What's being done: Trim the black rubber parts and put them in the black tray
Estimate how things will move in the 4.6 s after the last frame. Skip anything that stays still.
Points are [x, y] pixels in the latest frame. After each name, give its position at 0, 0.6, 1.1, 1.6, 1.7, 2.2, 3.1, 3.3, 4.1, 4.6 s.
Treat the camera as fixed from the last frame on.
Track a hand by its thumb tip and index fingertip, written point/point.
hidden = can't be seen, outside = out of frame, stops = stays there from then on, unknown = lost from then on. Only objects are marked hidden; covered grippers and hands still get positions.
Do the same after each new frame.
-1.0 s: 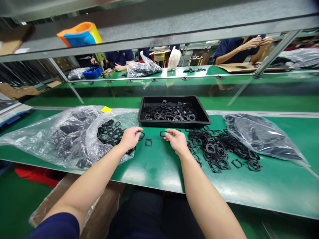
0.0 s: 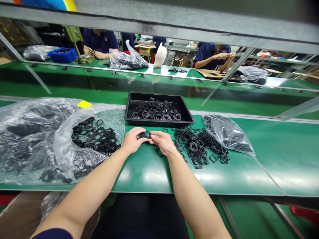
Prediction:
left hand: [148, 139]/[146, 132] [149, 140]/[148, 133] [149, 139]/[147, 132] [149, 139]/[148, 132] [149, 139]/[149, 132] [149, 139]/[148, 131] [145, 133]/[146, 133] stops

